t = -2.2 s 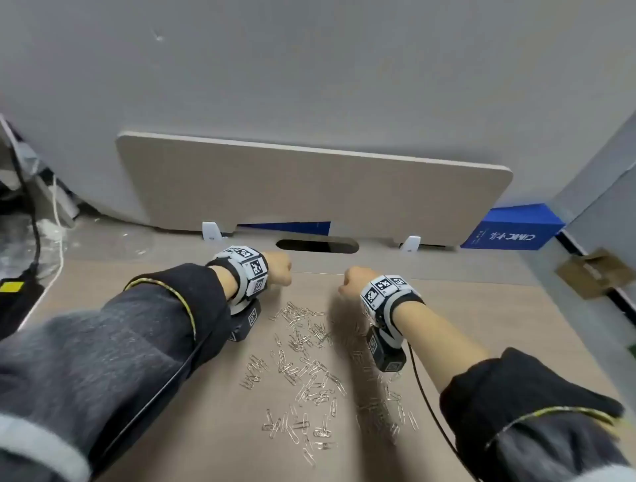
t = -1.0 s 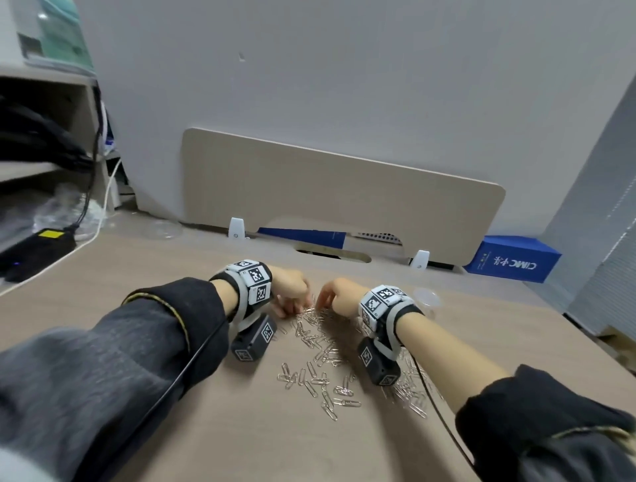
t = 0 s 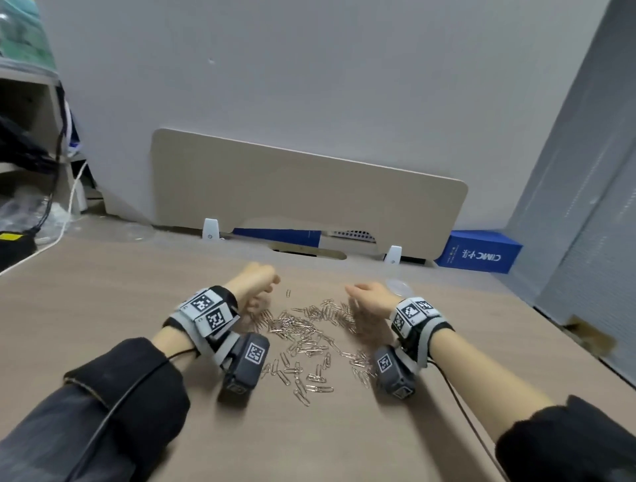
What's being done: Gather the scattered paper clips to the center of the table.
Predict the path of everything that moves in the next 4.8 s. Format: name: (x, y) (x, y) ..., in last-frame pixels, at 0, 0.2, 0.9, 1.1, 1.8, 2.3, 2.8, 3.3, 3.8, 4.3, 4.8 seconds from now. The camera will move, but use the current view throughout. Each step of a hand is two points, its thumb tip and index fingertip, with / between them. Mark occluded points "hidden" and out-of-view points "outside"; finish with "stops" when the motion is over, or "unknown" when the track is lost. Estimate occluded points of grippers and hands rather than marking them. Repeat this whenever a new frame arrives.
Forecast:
pile of silver paper clips: (306, 340) (308, 341) (299, 353) (299, 357) (305, 344) (306, 344) (293, 348) (319, 344) (318, 344) (326, 350) (327, 351)
left hand: (273, 283)/(274, 285) (274, 281)/(283, 280) (237, 271)/(249, 268) (235, 268)/(247, 265) (268, 287)/(276, 296) (315, 312)/(306, 317) (293, 313)/(302, 311) (297, 323)/(282, 323) (259, 310)/(256, 313) (297, 329)/(300, 337) (319, 343)/(324, 353)
right hand: (344, 288)/(353, 289) (332, 300)/(340, 298) (272, 318)/(279, 298) (254, 323)/(251, 297) (337, 296)/(343, 289) (315, 312)/(329, 305) (296, 318)/(297, 313) (354, 321)/(363, 334) (393, 324)/(388, 322) (366, 337)/(365, 341) (334, 344)/(334, 353)

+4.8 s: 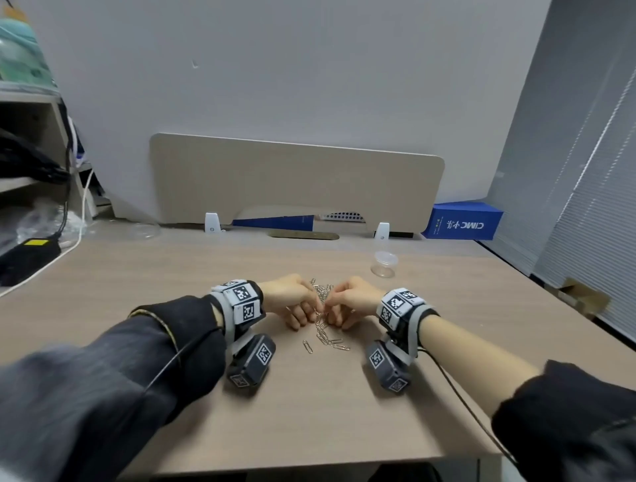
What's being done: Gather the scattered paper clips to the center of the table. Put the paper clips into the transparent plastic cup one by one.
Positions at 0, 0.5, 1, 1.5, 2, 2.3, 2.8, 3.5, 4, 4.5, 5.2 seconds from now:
pile of silver paper clips: (322, 313) (319, 293) (309, 289) (318, 292) (316, 285) (324, 283) stops
small transparent plastic cup: (385, 265) (385, 265) (385, 265) (385, 265) (385, 265) (385, 265) (385, 265) (385, 265) (355, 268) (321, 271) (306, 284)
left hand: (314, 306)/(319, 313) (311, 320)/(318, 330) (289, 313)/(302, 327) (271, 298)/(280, 313) (297, 284)/(302, 292) (289, 268)/(285, 272) (289, 253)/(281, 266) (296, 239)/(302, 256) (329, 239)/(346, 258) (314, 246)/(330, 262) (303, 266)/(318, 278)
right hand: (327, 307)/(327, 313) (324, 314)/(321, 322) (314, 316)/(310, 324) (360, 301)/(356, 312) (335, 279)/(333, 284) (345, 267)/(352, 277) (358, 248)/(364, 262) (346, 244)/(344, 264) (377, 265)/(377, 255) (314, 245)/(322, 252) (292, 262)/(299, 270)

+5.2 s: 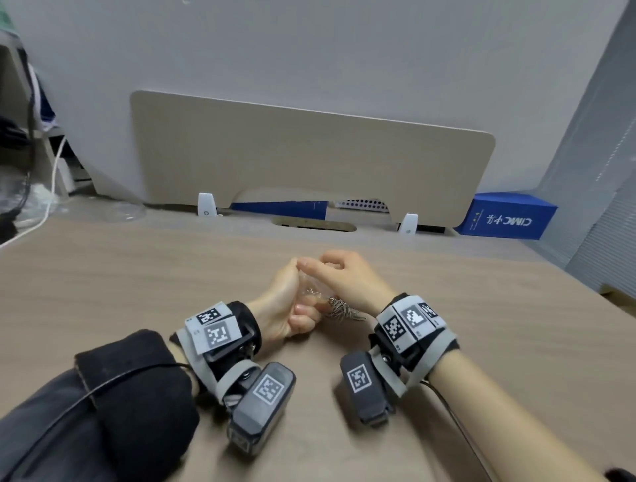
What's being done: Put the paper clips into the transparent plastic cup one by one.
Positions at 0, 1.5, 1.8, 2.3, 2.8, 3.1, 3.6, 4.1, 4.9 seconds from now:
pile of silver paper clips: (340, 309) (340, 309) (340, 309) (340, 309) (329, 301) (321, 297) (312, 293) (327, 297) (323, 300)
small transparent plastic cup: (314, 288) (304, 268) (300, 267) (300, 269) (298, 267) (290, 261) (285, 261) (298, 266) (312, 279)
left hand: (311, 265)/(330, 282) (299, 257)/(310, 280) (296, 257)/(307, 278) (296, 258)/(309, 280) (292, 255)/(312, 277) (275, 252)/(304, 268) (275, 252)/(302, 267) (295, 236)/(310, 267) (314, 251)/(326, 267)
right hand: (297, 261)/(306, 270) (416, 283)/(418, 288) (372, 257)/(367, 264) (372, 247)/(361, 257) (349, 275)/(345, 284) (311, 277)/(332, 267) (323, 305)/(331, 281) (336, 289)/(340, 281) (314, 261)/(315, 256)

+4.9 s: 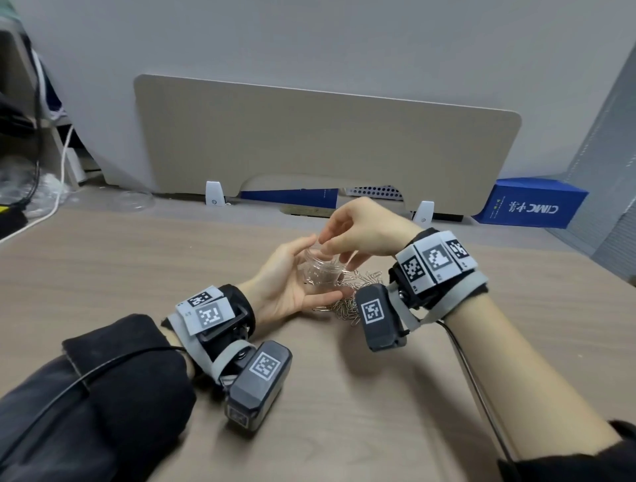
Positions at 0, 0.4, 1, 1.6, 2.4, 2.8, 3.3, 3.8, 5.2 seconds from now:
pile of silver paper clips: (354, 294) (354, 294) (354, 294) (299, 284) (342, 289) (356, 291) (356, 291) (356, 291) (339, 292)
small transparent plastic cup: (321, 269) (308, 258) (289, 248) (292, 250) (314, 268) (328, 278) (322, 273) (286, 249) (303, 265)
left hand: (323, 239)/(337, 257) (303, 234)/(322, 253) (279, 227)/(300, 243) (279, 230)/(299, 247) (310, 240)/(318, 257) (331, 244)/(345, 263) (318, 245)/(334, 259) (268, 230)/(286, 240) (294, 240)/(304, 254)
right hand: (323, 250)/(324, 245) (355, 281)/(369, 297) (350, 255)/(359, 260) (312, 290)/(321, 272) (341, 257)/(346, 255) (327, 255)/(331, 252) (331, 226)/(330, 238) (325, 262)/(333, 241) (338, 276)/(341, 267)

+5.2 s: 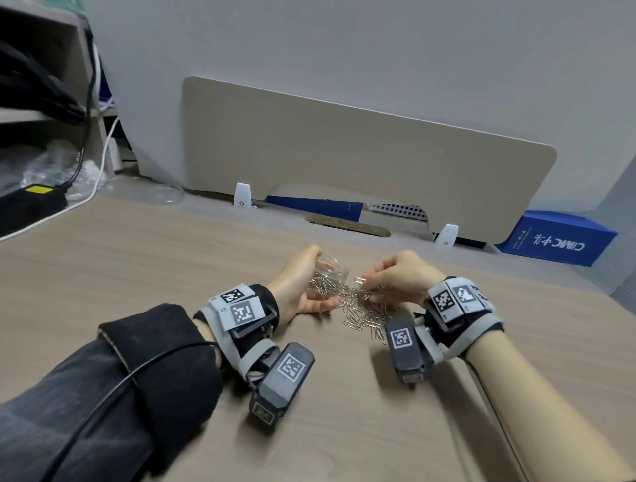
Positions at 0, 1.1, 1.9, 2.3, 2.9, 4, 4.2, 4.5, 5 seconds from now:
pile of silver paper clips: (364, 308) (367, 310) (367, 310) (361, 308) (357, 294) (347, 297) stops
small transparent plastic cup: (329, 276) (334, 274) (326, 272) (324, 271) (325, 271) (327, 274) (332, 279) (337, 283) (287, 245)
left hand: (323, 251)/(330, 266) (327, 250)/(341, 266) (316, 251)/(329, 263) (314, 250)/(328, 262) (314, 250)/(326, 262) (315, 250)/(326, 261) (325, 251)/(336, 265) (333, 257)/(348, 264) (268, 225)/(284, 236)
right hand: (362, 291)/(366, 283) (378, 258)/(383, 264) (399, 300)/(408, 316) (373, 301)/(379, 325) (378, 266)/(390, 275) (354, 282)/(358, 280) (352, 255)/(354, 254) (334, 261)/(340, 262) (334, 256)/(333, 260)

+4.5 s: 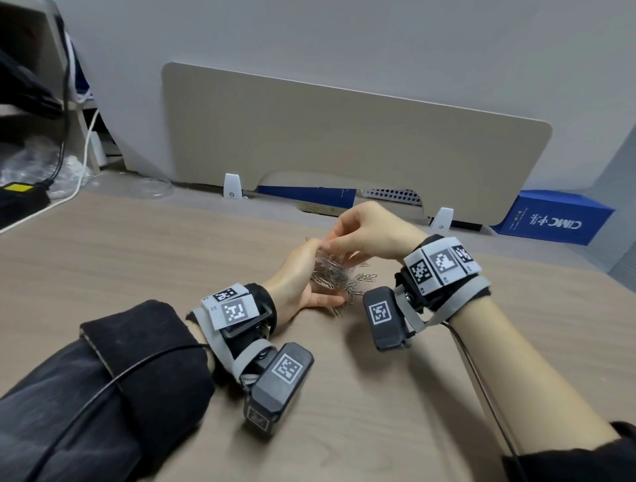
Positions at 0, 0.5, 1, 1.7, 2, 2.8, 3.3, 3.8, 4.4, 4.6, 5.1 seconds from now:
pile of silver paper clips: (352, 287) (352, 287) (352, 287) (338, 288) (341, 285) (345, 292) (342, 287) (342, 287) (332, 288) (335, 290) (339, 288)
small transparent plastic cup: (330, 270) (278, 234) (286, 240) (287, 242) (293, 245) (301, 251) (313, 255) (315, 252) (309, 251) (310, 251) (314, 253)
left hand: (325, 244)/(340, 251) (257, 215)/(275, 226) (264, 223)/(280, 232) (265, 223)/(281, 232) (273, 225)/(285, 234) (301, 232)/(306, 242) (316, 283)/(321, 251) (318, 280)/(321, 245) (309, 276)/(312, 246) (312, 277)/(313, 246) (314, 280)/(318, 248)
right hand: (325, 248)/(332, 249) (326, 243)/(325, 248) (316, 251)/(307, 257) (314, 294)/(308, 281) (321, 275)/(330, 252) (340, 276)/(337, 274) (339, 245)/(341, 243) (343, 234)/(346, 236) (332, 295)/(334, 287) (340, 288)/(336, 288) (345, 249)/(350, 246)

